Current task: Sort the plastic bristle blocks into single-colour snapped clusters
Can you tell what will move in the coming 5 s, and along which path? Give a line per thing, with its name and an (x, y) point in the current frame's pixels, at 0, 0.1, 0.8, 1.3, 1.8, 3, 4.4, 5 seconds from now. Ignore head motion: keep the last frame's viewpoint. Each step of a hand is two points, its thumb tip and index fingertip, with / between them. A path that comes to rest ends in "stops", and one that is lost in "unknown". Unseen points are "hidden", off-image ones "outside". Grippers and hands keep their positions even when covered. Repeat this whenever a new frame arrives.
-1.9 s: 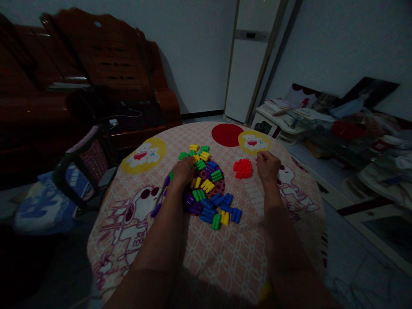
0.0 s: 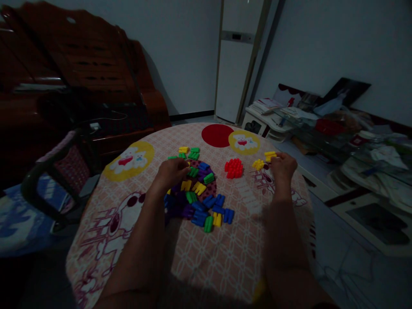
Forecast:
yellow bristle block: (270, 156) (273, 159) (261, 162) stops
yellow bristle block: (186, 185) (186, 185) (186, 185) (190, 183) (203, 164) (267, 168) stops
yellow bristle block: (199, 188) (199, 188) (199, 188) (199, 188) (199, 188) (199, 188) (203, 180) (209, 165)
left hand: (189, 169)/(189, 169) (187, 172)/(187, 173) (186, 177)/(188, 177) (190, 188)/(190, 183) (203, 162)/(199, 159) (208, 161)/(207, 162) (206, 182)/(199, 181) (209, 166)/(207, 161)
right hand: (273, 158)/(272, 154) (276, 162)/(275, 158) (267, 163)/(264, 161) (262, 157)/(259, 154) (213, 168)/(212, 157) (272, 164)/(270, 168) (274, 155)/(268, 157) (210, 176)/(206, 161)

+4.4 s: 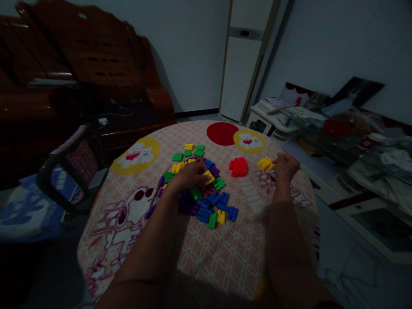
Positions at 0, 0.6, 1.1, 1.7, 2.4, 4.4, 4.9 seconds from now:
yellow bristle block: (209, 177) (215, 162) (221, 160) (272, 160) (273, 172) (270, 170) (270, 170)
yellow bristle block: (169, 188) (169, 188) (169, 188) (169, 188) (169, 188) hidden (183, 177)
left hand: (211, 179)/(204, 178) (215, 163)/(213, 158) (217, 158)/(216, 166) (223, 165)/(219, 168) (223, 167)/(219, 170) (178, 189)/(182, 171) (188, 174)/(188, 161)
right hand: (280, 155)/(273, 157) (216, 173)/(211, 159) (223, 161)/(220, 160) (274, 157)/(274, 160) (275, 164)/(273, 169) unknown

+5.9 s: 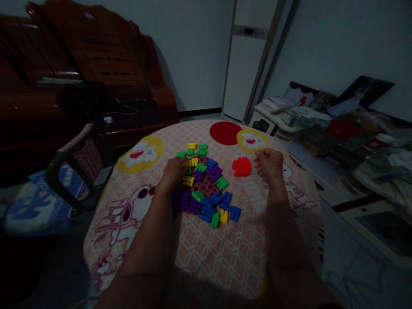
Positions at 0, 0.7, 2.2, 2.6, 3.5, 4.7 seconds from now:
yellow bristle block: (188, 162) (193, 159) (218, 163) (227, 166) (223, 161) (272, 170)
left hand: (185, 166)/(186, 159) (192, 157)/(194, 152) (222, 166)/(212, 166) (232, 172)/(223, 169) (221, 158)/(218, 159) (222, 162)/(222, 162)
right hand: (256, 153)/(255, 157) (246, 154)/(245, 157) (219, 166)/(216, 164) (228, 169)/(227, 168) (225, 165)/(226, 160) (275, 165)/(270, 166)

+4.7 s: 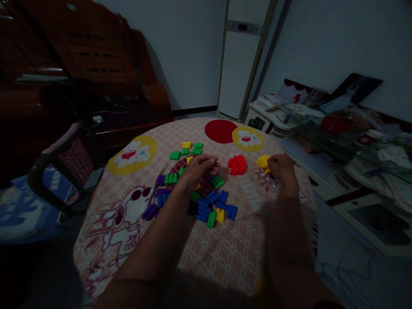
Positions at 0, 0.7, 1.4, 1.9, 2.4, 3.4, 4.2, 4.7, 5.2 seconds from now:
yellow bristle block: (194, 186) (194, 186) (204, 174) (213, 158) (228, 157) (266, 163) (266, 163) hidden hidden
left hand: (217, 161)/(217, 160) (198, 154)/(196, 153) (206, 174)/(206, 171) (213, 156)/(209, 157) (219, 163)/(217, 161) (218, 163)/(217, 162) (206, 157)/(205, 156) (190, 163)/(189, 164) (186, 185)/(186, 180)
right hand: (270, 162)/(265, 163) (263, 159)/(260, 159) (252, 153)/(251, 155) (213, 162)/(211, 154) (233, 157)/(228, 150) (270, 159)/(269, 156) (260, 172)/(266, 154) (260, 164)/(267, 149) (268, 154)/(269, 147)

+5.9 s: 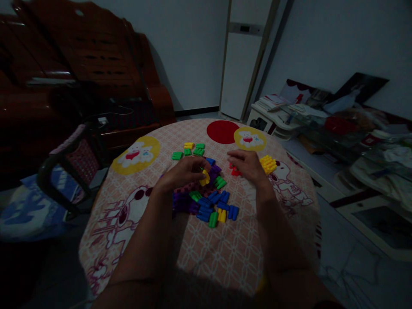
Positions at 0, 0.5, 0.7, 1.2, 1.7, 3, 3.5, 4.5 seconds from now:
yellow bristle block: (205, 178) (207, 170) (211, 173) (235, 163) (263, 162) (263, 164) hidden hidden
yellow bristle block: (222, 215) (222, 215) (222, 215) (222, 215) (222, 215) (222, 215) (222, 215) (227, 186)
purple bristle block: (213, 175) (229, 221) stops
left hand: (209, 176)/(210, 170) (207, 168)/(208, 152) (211, 170)/(212, 152) (215, 166)/(214, 158) (216, 167)/(216, 161) (198, 159)/(196, 154) (212, 187)/(213, 189) (227, 185)/(230, 179)
right hand: (230, 159)/(227, 155) (210, 167)/(204, 159) (211, 170)/(207, 164) (236, 161)/(238, 161) (263, 158)/(264, 159) (277, 152)/(274, 154) (265, 150)/(264, 152) (249, 154)/(248, 155)

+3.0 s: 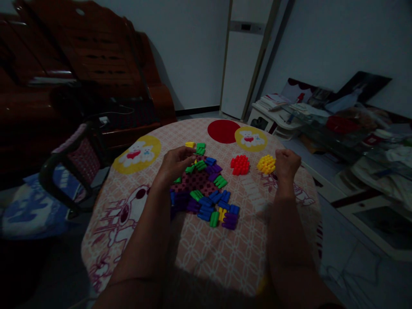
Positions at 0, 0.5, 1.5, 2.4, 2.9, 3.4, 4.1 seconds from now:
yellow bristle block: (222, 215) (222, 215) (229, 185) (236, 162) (261, 161) stops
left hand: (199, 158)/(197, 154) (213, 187)/(214, 188) (228, 184)/(231, 179) (222, 167)/(222, 162) (222, 167)/(222, 163) (221, 166)/(222, 163) (179, 146)/(178, 142)
right hand: (278, 152)/(276, 154) (266, 150)/(265, 152) (251, 153)/(249, 155) (238, 160)/(239, 159) (262, 153)/(262, 155) (258, 159)/(259, 159) (278, 155)/(275, 155)

